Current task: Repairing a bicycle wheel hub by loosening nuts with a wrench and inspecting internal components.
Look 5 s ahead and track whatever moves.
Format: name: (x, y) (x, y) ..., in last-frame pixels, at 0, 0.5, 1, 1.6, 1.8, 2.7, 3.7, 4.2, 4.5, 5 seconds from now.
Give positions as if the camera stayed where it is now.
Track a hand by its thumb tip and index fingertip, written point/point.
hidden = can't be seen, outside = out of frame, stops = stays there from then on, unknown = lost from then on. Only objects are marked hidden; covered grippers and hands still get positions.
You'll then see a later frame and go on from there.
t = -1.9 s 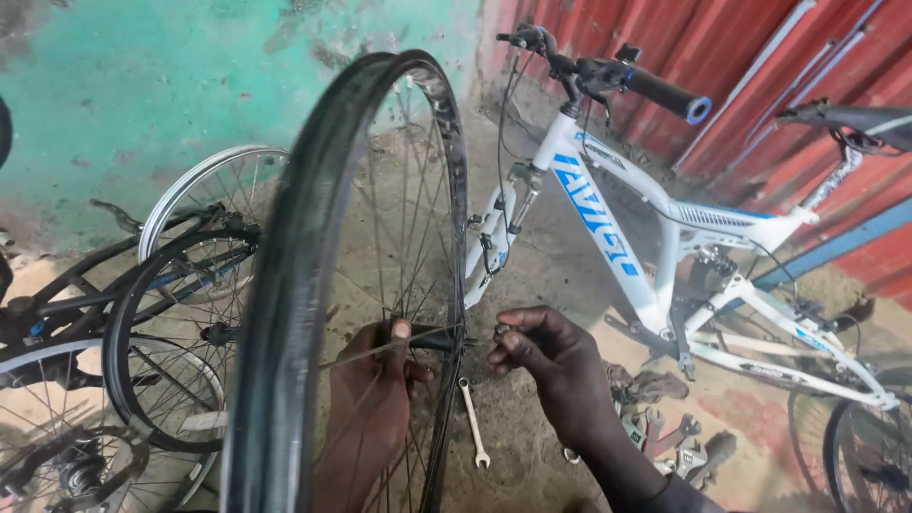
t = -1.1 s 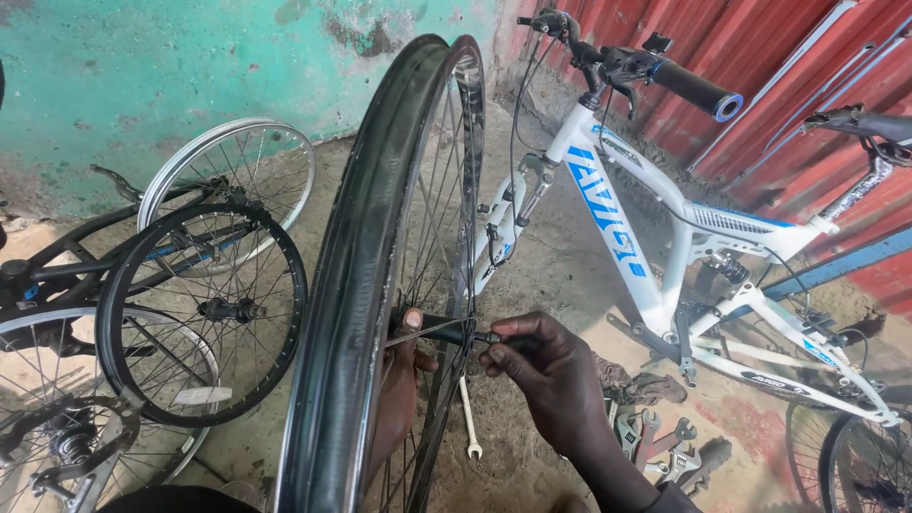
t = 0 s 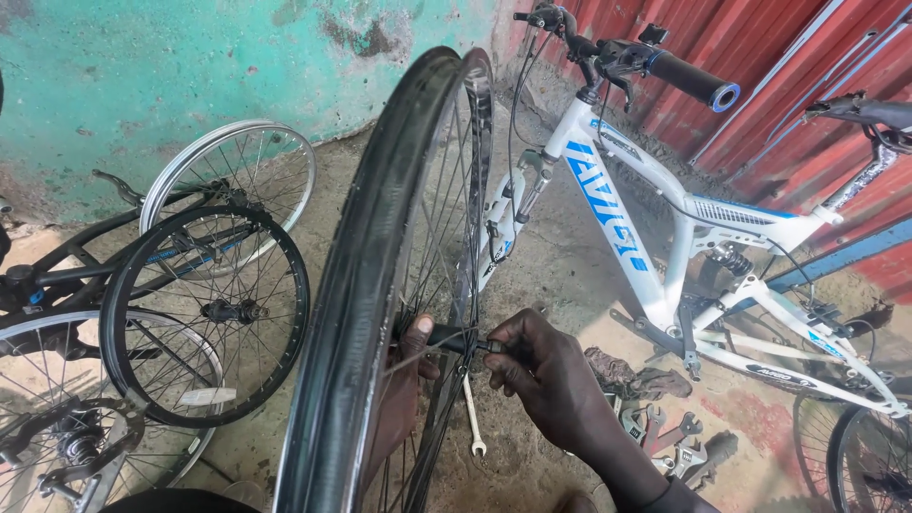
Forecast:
black spoked bicycle wheel without tire: (410, 325) (407, 322) (406, 322) (397, 319) (384, 316) (391, 323) (398, 324) (401, 325) stops
left hand: (418, 330)/(409, 309) (424, 329)/(421, 321) (428, 323)/(422, 360) (426, 328)/(429, 324) (418, 332)/(424, 326) (432, 333)/(436, 332) (429, 327)/(435, 323) (433, 326)/(437, 329) (432, 326)/(435, 328) (427, 326)/(428, 325)
right hand: (488, 361)/(497, 354) (508, 330)/(519, 397) (493, 351)/(503, 374) (487, 354)/(501, 372) (487, 354)/(500, 361) (496, 351)/(514, 377) (499, 363)/(508, 362) (496, 347)/(504, 378) (496, 366)/(508, 361) (488, 360)/(505, 377)

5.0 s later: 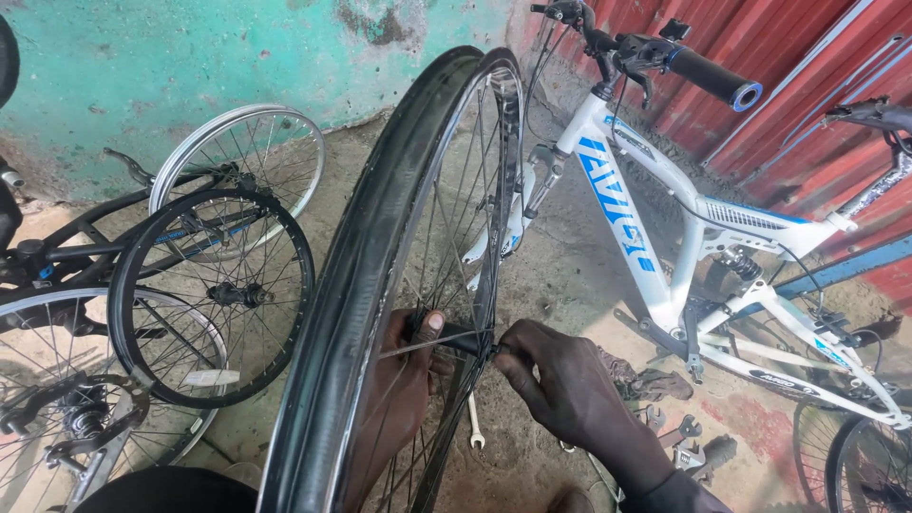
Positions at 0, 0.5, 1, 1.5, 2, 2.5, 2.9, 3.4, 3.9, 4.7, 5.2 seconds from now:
black spoked bicycle wheel without tire: (413, 321) (404, 319) (410, 320) (394, 317) (408, 328) (406, 327) (406, 330) (412, 323) (421, 317) (441, 280) (448, 297)
small metal cone nut: (499, 351) (498, 350) (500, 355) (506, 341) (501, 354) (498, 353) (499, 355) (496, 350) (504, 347) (509, 322) (511, 318)
left hand: (434, 321)/(435, 320) (440, 322)/(444, 326) (448, 325)/(444, 332) (432, 325)/(445, 339) (436, 343)/(443, 351) (432, 341)/(443, 349) (435, 342)/(444, 346) (436, 340)/(440, 340) (433, 326)/(431, 318) (456, 281)/(461, 285) (442, 348)/(411, 291)
right hand: (496, 356)/(512, 374) (496, 363)/(502, 354) (509, 347)/(521, 391) (513, 349)/(513, 332) (509, 345)/(523, 391) (499, 355)/(522, 384) (503, 350)/(508, 387) (505, 342)/(514, 387) (509, 333)/(513, 377) (511, 321)/(514, 352) (519, 333)/(524, 324)

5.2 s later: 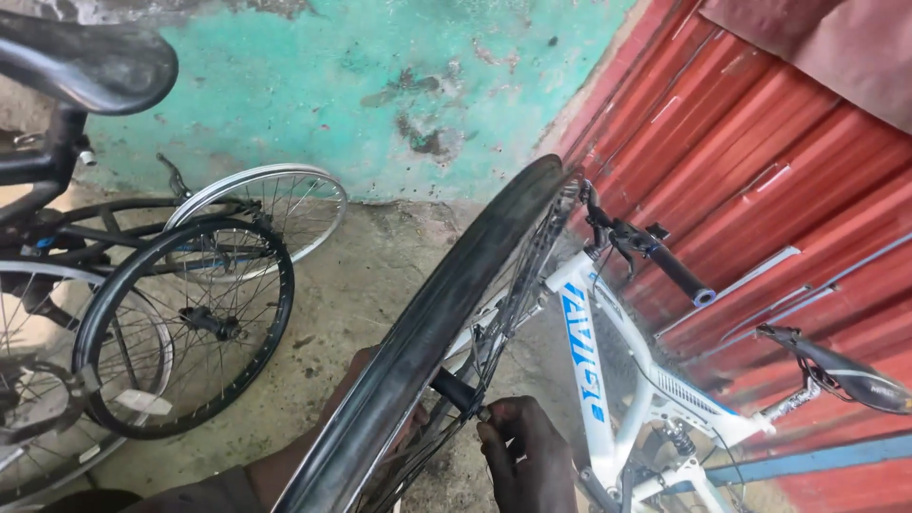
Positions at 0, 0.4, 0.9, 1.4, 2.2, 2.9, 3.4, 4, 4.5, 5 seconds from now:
black spoked bicycle wheel without tire: (435, 373) (435, 386) (436, 361) (429, 359) (425, 355) (422, 347) (413, 346) (404, 343) stops
left hand: (414, 420)/(403, 356) (429, 398)/(425, 356) (447, 366)/(444, 367) (453, 375)/(450, 379) (451, 373)/(448, 377) (452, 370)/(450, 373) (448, 366)/(443, 375) (441, 359)/(442, 370) stops
right hand: (487, 430)/(494, 423) (497, 410)/(479, 462) (510, 410)/(492, 458) (513, 416)/(496, 458) (501, 415)/(499, 442) (489, 431)/(502, 436) (491, 432)/(504, 417) (507, 421)/(500, 410) (504, 443)/(499, 430) (504, 446)/(520, 417)

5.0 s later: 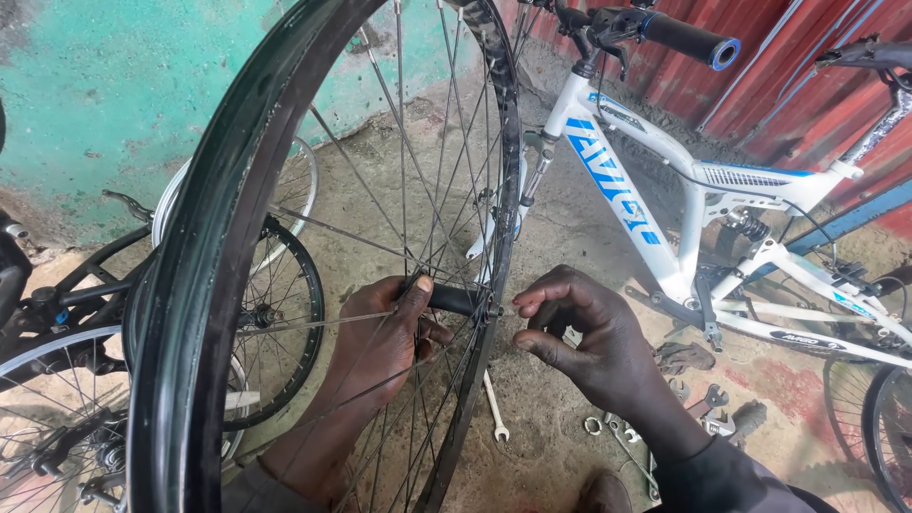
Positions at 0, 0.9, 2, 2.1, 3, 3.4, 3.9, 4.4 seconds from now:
black spoked bicycle wheel without tire: (382, 285) (422, 295) (372, 307) (382, 302) (412, 320) (421, 322) (419, 320) (426, 319)
dirty brown rag: (683, 356) (683, 356) (658, 359) (651, 366) (568, 408) stops
left hand: (421, 284)/(434, 290) (440, 300)/(455, 310) (393, 311)/(402, 324) (399, 302)/(411, 314) (424, 313)/(426, 328) (433, 316)/(431, 321) (428, 311)/(428, 312) (425, 316)/(439, 316)
right hand: (516, 339)/(521, 304) (622, 317)/(632, 301) (637, 353)/(630, 351) (643, 346)/(644, 335) (484, 354)/(488, 340) (480, 333)/(489, 376) (487, 353)/(488, 337) (483, 335)/(487, 375)

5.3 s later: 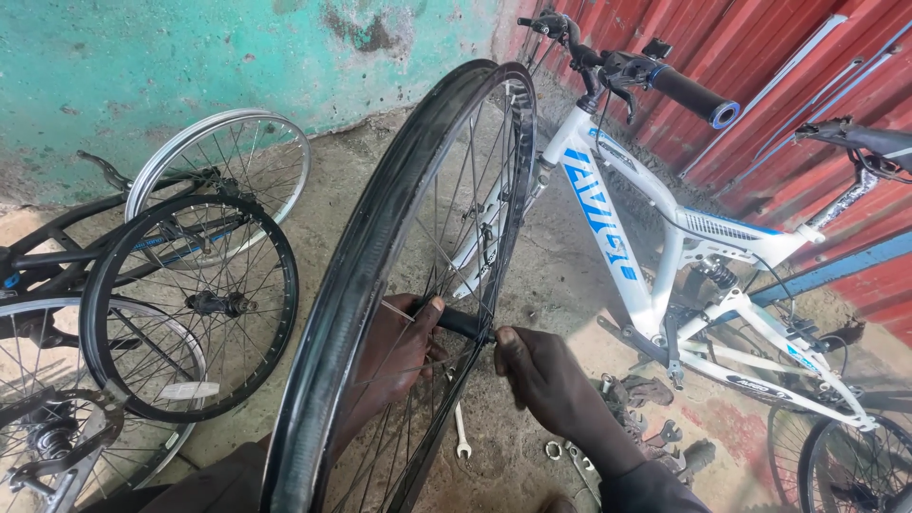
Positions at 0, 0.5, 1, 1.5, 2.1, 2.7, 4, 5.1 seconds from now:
black spoked bicycle wheel without tire: (422, 311) (425, 312) (424, 310) (410, 308) (415, 314) (401, 307) (406, 302) (403, 319)
small metal axle locknut: (494, 336) (492, 337) (495, 337) (490, 333) (487, 338) (478, 327) (482, 310) hidden
left hand: (439, 307)/(440, 314) (440, 307)/(436, 312) (441, 306)/(438, 306) (437, 301)/(437, 322) (437, 304)/(432, 325) (422, 298)/(424, 334) (431, 293)/(447, 321) (423, 323)/(433, 340)
right hand: (502, 335)/(505, 381) (494, 345)/(500, 345) (512, 328)/(495, 365) (494, 354)/(496, 338) (504, 368)/(486, 355) (520, 365)/(521, 338) (492, 372)/(485, 324) (650, 354)/(647, 332)

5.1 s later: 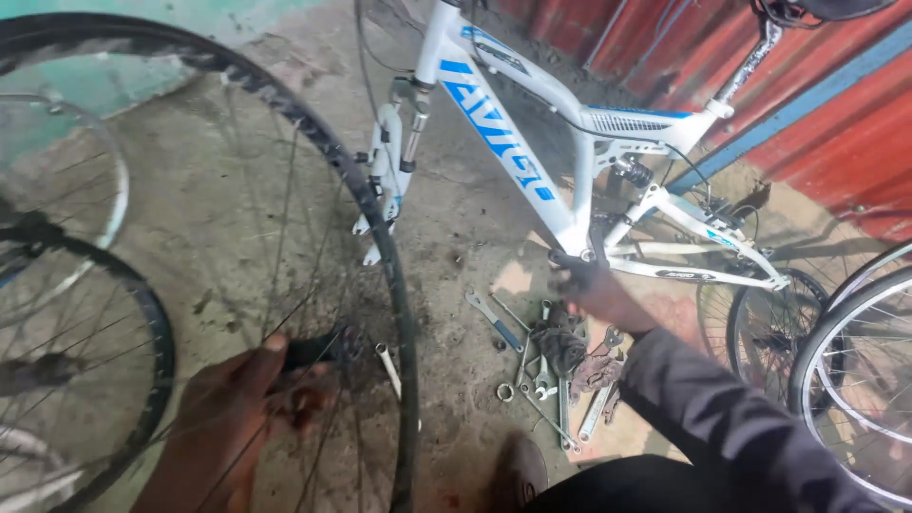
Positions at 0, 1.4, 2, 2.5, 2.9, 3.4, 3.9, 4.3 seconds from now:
black spoked bicycle wheel without tire: (249, 349) (253, 339) (258, 356) (262, 358) (272, 354) (241, 356) (257, 351) (262, 360)
left hand: (276, 346)/(301, 358) (270, 328)/(293, 364) (272, 341)/(282, 366) (271, 344)/(283, 339) (282, 344)/(298, 360) (265, 345)/(280, 347) (270, 342)/(267, 332) (269, 386)/(265, 356)
right hand: (558, 289)/(552, 265) (413, 342)/(393, 290) (339, 379)/(352, 383) (330, 396)/(350, 399) (333, 390)/(351, 420) (344, 367)/(369, 385) (344, 383)/(352, 380) (357, 355)/(364, 410)

